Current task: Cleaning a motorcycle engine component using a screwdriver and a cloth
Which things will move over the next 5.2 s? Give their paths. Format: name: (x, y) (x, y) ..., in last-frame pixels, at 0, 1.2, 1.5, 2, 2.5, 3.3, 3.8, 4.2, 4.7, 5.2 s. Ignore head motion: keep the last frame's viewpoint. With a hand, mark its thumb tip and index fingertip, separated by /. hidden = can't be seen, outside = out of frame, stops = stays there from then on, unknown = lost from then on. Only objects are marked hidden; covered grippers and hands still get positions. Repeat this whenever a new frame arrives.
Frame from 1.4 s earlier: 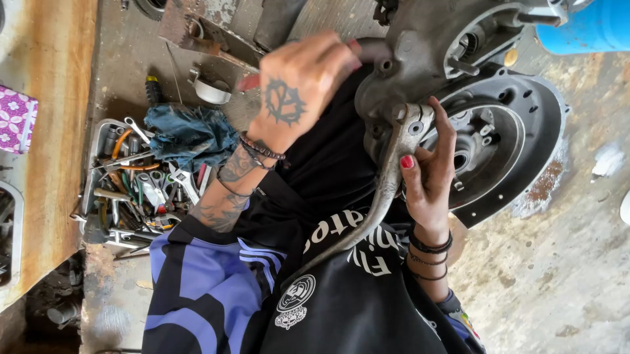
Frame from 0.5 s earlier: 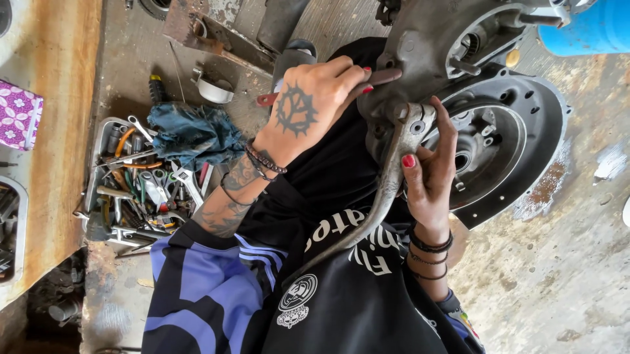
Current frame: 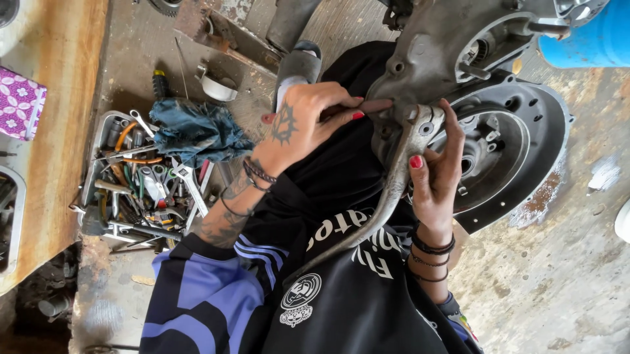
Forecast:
small red-handled cleaning brush: (330, 111) (311, 120) (325, 137) (330, 143) (302, 113) (321, 104) (321, 95) (337, 79) (365, 53) (371, 84)
left hand: (362, 113)/(358, 109) (344, 115)/(342, 123) (352, 134)/(354, 140) (356, 136)/(355, 141) (331, 105)/(329, 114) (353, 112)/(348, 119) (350, 100)/(340, 114) unknown
right hand: (420, 155)/(451, 109) (416, 154)/(451, 105) (417, 155)/(452, 105) (417, 156)/(452, 105) (416, 154)/(447, 106) (414, 155)/(444, 108) (415, 156)/(445, 109) (415, 157)/(448, 110) (422, 165)/(443, 120) (518, 144)/(515, 129)

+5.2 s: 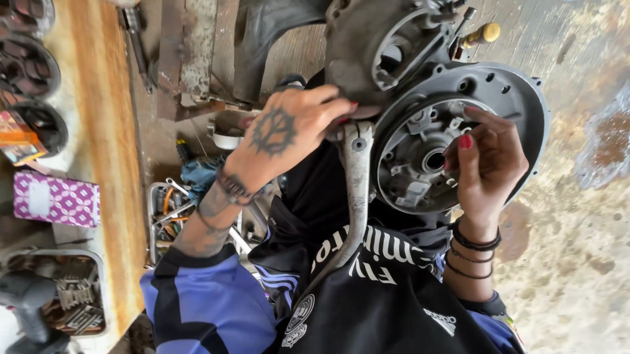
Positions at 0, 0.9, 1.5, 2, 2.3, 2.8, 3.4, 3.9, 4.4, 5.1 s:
small red-handled cleaning brush: (313, 117) (319, 94) (290, 89) (291, 99) (289, 58) (283, 91) (276, 109) (280, 93) (277, 68) (287, 47)
left hand: (322, 118)/(348, 103) (347, 92)/(343, 100) (305, 78)/(315, 61) (284, 107)/(317, 71) (296, 54)/(323, 18) (291, 91)/(310, 59) (288, 105)/(305, 74) (291, 84)/(297, 55) (289, 59)/(299, 25) (310, 36)/outside
right hand: (467, 133)/(465, 117) (442, 158)/(437, 140) (491, 143)/(479, 135) (527, 171)/(558, 156) (507, 175)/(537, 157) (505, 177)/(537, 167) stops

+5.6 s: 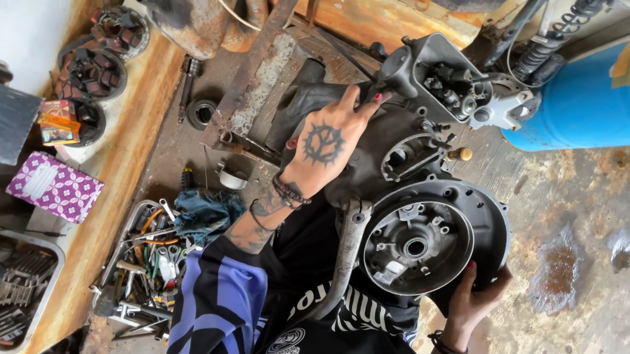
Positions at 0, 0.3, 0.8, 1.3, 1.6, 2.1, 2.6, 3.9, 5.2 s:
small red-handled cleaning brush: (340, 119) (325, 151) (333, 145) (365, 122) (324, 159) (368, 125) (368, 117) (324, 162) (319, 145)
left hand: (344, 121)/(376, 95) (333, 149)/(367, 127) (355, 138)/(385, 124) (385, 124)/(416, 112) (348, 159)/(362, 151) (400, 129)/(408, 116) (403, 120)/(402, 111) (342, 162)/(365, 146) (325, 143)/(359, 132)

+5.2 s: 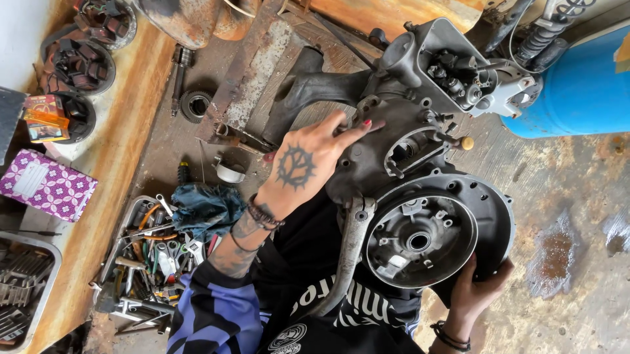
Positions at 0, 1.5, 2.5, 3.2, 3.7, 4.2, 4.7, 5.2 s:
small red-handled cleaning brush: (326, 141) (313, 151) (313, 163) (318, 157) (360, 116) (351, 140) (352, 118) (359, 133)
left hand: (332, 138)/(368, 126) (329, 148)/(335, 137) (325, 161)/(333, 146) (332, 154)/(343, 141) (372, 110)/(393, 99) (354, 138)/(385, 128) (359, 113)/(397, 99) (380, 129)/(399, 120)

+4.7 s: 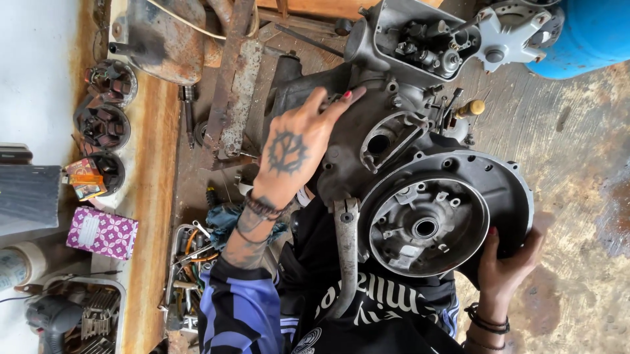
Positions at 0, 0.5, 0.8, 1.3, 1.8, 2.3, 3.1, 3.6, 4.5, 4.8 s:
small red-handled cleaning brush: (321, 118) (331, 131) (327, 127) (300, 162) (448, 124) (464, 72) (455, 92) (469, 91) (470, 89) (459, 95)
left hand: (329, 111)/(360, 88) (352, 122)/(369, 108) (342, 119)/(354, 96) (307, 161)/(312, 137) (453, 132)/(442, 79) (374, 226)/(327, 166) (367, 212)/(338, 167) (367, 210)/(343, 170) (360, 218)/(348, 196) (361, 216)/(346, 194)
right hand: (496, 228)/(517, 230) (496, 230)/(518, 228) (495, 228)/(517, 225) (497, 231)/(533, 215) (438, 175)/(440, 110) (431, 87)/(423, 72) (429, 108)/(434, 103) (436, 107)/(441, 98) (431, 104)/(442, 97) (422, 113)/(430, 107)

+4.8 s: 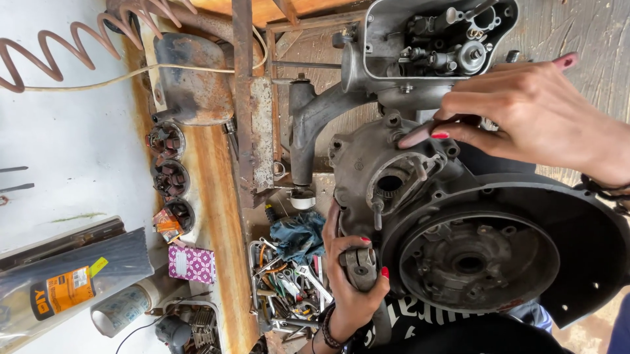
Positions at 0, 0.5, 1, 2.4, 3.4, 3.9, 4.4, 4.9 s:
small red-handled cleaning brush: (487, 102) (479, 116) (467, 122) (519, 111) (518, 133) (536, 107) (520, 144) (538, 132)
right hand: (443, 131)/(451, 124) (427, 145)/(437, 138) (437, 135)/(434, 135) (487, 164)/(477, 139) (483, 172)/(481, 156) (482, 149)/(494, 133) (477, 174)/(479, 167) (496, 164)/(501, 158)

